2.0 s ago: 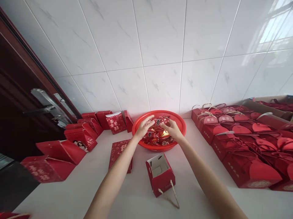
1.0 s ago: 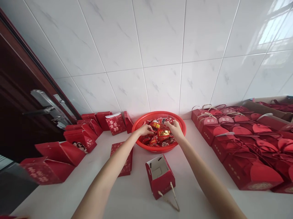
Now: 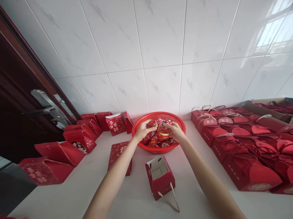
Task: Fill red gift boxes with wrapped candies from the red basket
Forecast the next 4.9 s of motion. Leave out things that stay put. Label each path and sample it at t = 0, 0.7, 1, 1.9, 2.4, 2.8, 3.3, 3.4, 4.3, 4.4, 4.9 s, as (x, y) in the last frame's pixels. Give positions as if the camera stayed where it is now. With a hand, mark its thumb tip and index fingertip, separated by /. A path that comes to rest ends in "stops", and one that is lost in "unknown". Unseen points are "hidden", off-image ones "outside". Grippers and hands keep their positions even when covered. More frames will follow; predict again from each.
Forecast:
left hand: (158, 127)/(157, 122) (151, 124)/(153, 124) (152, 138)/(152, 134) (150, 122)/(151, 117) (149, 130)/(147, 131) unknown

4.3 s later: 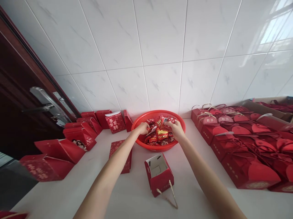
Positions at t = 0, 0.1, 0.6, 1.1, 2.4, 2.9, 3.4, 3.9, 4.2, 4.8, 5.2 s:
bunch of red wrapped candies: (167, 121) (167, 121) (167, 121) (167, 121) (163, 123) (158, 125) (158, 132) (158, 135) (159, 136) stops
small red-orange wrapped candy: hidden hidden (144, 120) (148, 123) (148, 124) (145, 125) (144, 132) (143, 136) stops
left hand: (150, 133)/(149, 132) (149, 132)/(149, 131) (151, 123)/(150, 119) (152, 128)/(154, 120) (153, 124)/(152, 127) (150, 125)/(150, 127) (154, 132)/(155, 133) (152, 139)/(155, 141) (152, 138)/(155, 140) (152, 140)/(153, 141) (153, 140)/(152, 143)
right hand: (164, 122)/(167, 123) (163, 122)/(167, 123) (164, 122)/(168, 122) (164, 122)/(167, 122) (160, 127)/(160, 125) (157, 130)/(157, 126) (158, 135)/(154, 126) (159, 138)/(155, 130) (161, 141)/(155, 131) stops

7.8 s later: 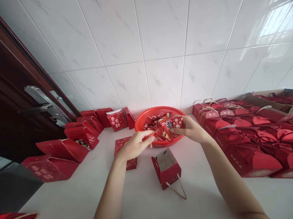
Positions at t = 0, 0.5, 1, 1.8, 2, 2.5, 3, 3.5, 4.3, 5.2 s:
red gift box with rope handles: (167, 168) (167, 168) (160, 161) (160, 162) (160, 162) (160, 164) (161, 164) (160, 164) (161, 164) (166, 169)
bunch of red wrapped candies: (168, 127) (170, 125) (170, 125) (170, 126) (169, 127) (155, 141) (163, 143) (161, 153) (160, 157) hidden
small red-orange wrapped candy: (149, 136) (154, 148) (152, 141) hidden hidden hidden hidden hidden hidden hidden
left hand: (157, 136)/(155, 144) (163, 155)/(159, 155) (158, 142)/(158, 145) (157, 147)/(159, 143) (157, 147)/(155, 152) (149, 157)/(154, 147) (148, 162)/(152, 154) (148, 163)/(156, 149) (149, 163)/(157, 148) (165, 171)/(159, 160)
right hand: (169, 130)/(166, 125) (171, 128)/(169, 123) (170, 128)/(169, 124) (170, 129)/(167, 123) (168, 130)/(166, 125) (157, 143)/(154, 138) (168, 144)/(158, 140) (163, 149)/(152, 147) (163, 160)/(156, 157) (174, 158)/(174, 153)

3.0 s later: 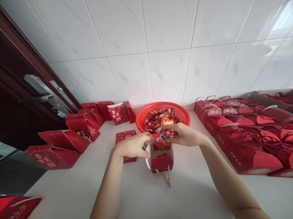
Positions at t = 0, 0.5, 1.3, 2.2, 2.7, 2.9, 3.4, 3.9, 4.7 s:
red gift box with rope handles: (161, 158) (160, 158) (161, 159) (166, 163) (167, 165) (166, 166) (168, 166) (171, 168) (177, 169)
bunch of red wrapped candies: (164, 138) (161, 147) (160, 151) hidden hidden hidden hidden hidden hidden
left hand: (148, 156)/(152, 148) (149, 157)/(156, 144) (149, 156)/(157, 142) (165, 165)/(159, 155) (166, 165)/(164, 155) (160, 163)/(161, 152) (166, 155)/(162, 153) (168, 159)/(166, 148) (175, 152)/(170, 143)
right hand: (168, 139)/(159, 135) (163, 143)/(153, 141) (163, 154)/(156, 151) (174, 153)/(174, 148) (172, 156)/(171, 153) (171, 162)/(171, 161) (179, 158)/(182, 158) (187, 175)/(189, 173) (184, 156)/(183, 156)

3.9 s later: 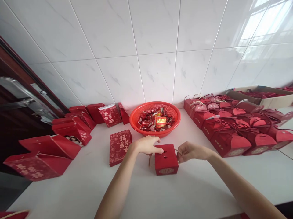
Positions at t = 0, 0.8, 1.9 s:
red gift box with rope handles: (166, 159) (170, 158) (180, 148)
left hand: (163, 152)/(160, 143) (168, 144)/(164, 138) (179, 140)/(176, 134)
right hand: (180, 163)/(181, 162) (175, 144)/(175, 146) (173, 130)/(178, 135)

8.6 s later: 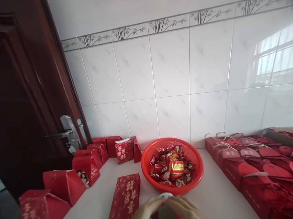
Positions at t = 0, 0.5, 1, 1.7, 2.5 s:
red gift box with rope handles: (165, 211) outside outside outside outside

